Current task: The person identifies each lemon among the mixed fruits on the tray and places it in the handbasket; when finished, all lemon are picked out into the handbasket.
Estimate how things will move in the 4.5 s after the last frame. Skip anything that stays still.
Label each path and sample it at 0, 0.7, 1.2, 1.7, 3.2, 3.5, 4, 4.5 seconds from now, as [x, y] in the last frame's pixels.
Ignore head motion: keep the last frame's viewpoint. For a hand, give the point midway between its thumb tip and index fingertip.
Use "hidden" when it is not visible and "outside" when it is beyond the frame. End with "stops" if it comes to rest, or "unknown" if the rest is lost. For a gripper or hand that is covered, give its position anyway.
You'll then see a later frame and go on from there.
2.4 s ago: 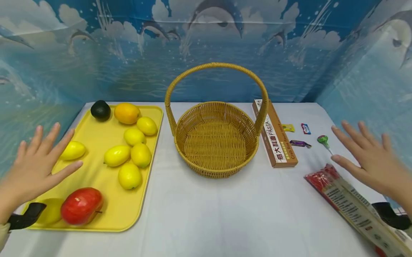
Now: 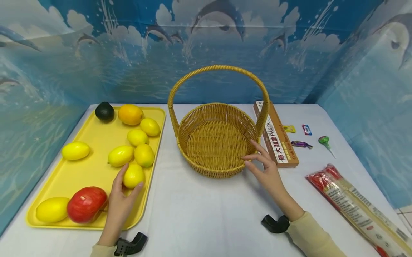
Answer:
yellow lemon: [134, 176] [134, 177] [138, 173] [154, 164] [223, 144] [226, 151] [230, 159] [228, 161]
left hand: [141, 172] [140, 174] [144, 170] [160, 163] [230, 139] [235, 147] [238, 156] [235, 161]

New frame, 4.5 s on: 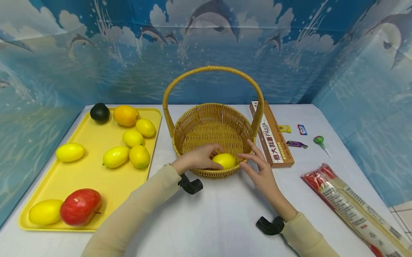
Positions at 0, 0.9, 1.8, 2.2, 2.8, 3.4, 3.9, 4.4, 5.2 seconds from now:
yellow lemon: [140, 156] [140, 156] [140, 156] [141, 156] [142, 155] [143, 154] [148, 151] [172, 148] [233, 119]
left hand: [230, 161] [185, 140] [138, 149] [149, 153] [152, 151] [153, 150] [156, 147] [180, 142] [241, 115]

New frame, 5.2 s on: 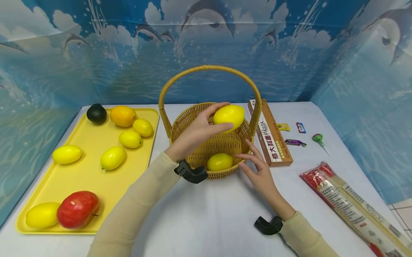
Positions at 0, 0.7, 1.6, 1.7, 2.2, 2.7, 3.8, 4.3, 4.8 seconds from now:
yellow lemon: [229, 118] [227, 131] [236, 145] stops
left hand: [238, 114] [237, 125] [244, 140] [246, 142] [247, 144] [238, 136] [101, 129] [118, 146] [126, 157]

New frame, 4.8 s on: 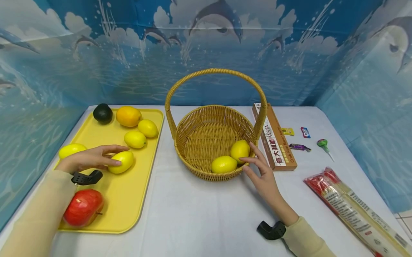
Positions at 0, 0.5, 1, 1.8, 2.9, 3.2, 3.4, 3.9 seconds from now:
yellow lemon: [121, 162] [123, 161] [132, 151] [220, 123] [232, 129] [232, 130] [233, 131] [235, 133]
left hand: [131, 157] [134, 157] [140, 145] [225, 115] [237, 123] [238, 123] [240, 125] [241, 128]

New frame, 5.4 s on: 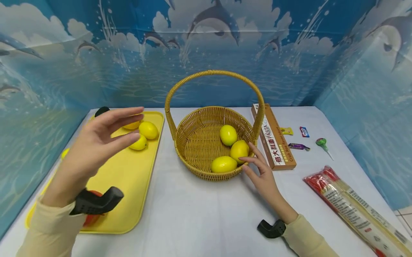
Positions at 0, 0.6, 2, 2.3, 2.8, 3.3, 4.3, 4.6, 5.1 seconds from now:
yellow lemon: [46, 213] [46, 213] [52, 215] [48, 214] [28, 191] [71, 158] [198, 143] [205, 144] [213, 147]
left hand: [146, 123] [16, 195] [67, 206] [58, 202] [33, 185] [78, 151] [210, 137] [217, 140] [225, 144]

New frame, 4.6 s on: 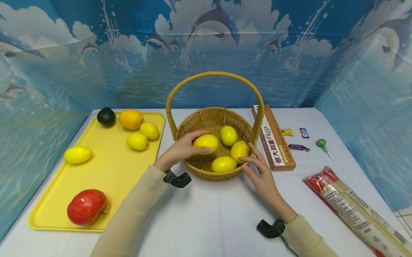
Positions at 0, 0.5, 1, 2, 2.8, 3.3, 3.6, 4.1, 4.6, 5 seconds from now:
yellow lemon: [205, 144] [214, 147] stops
left hand: [218, 141] [225, 144] [226, 147] [226, 143] [181, 132] [132, 112] [133, 121] [141, 133] [146, 140] [146, 142]

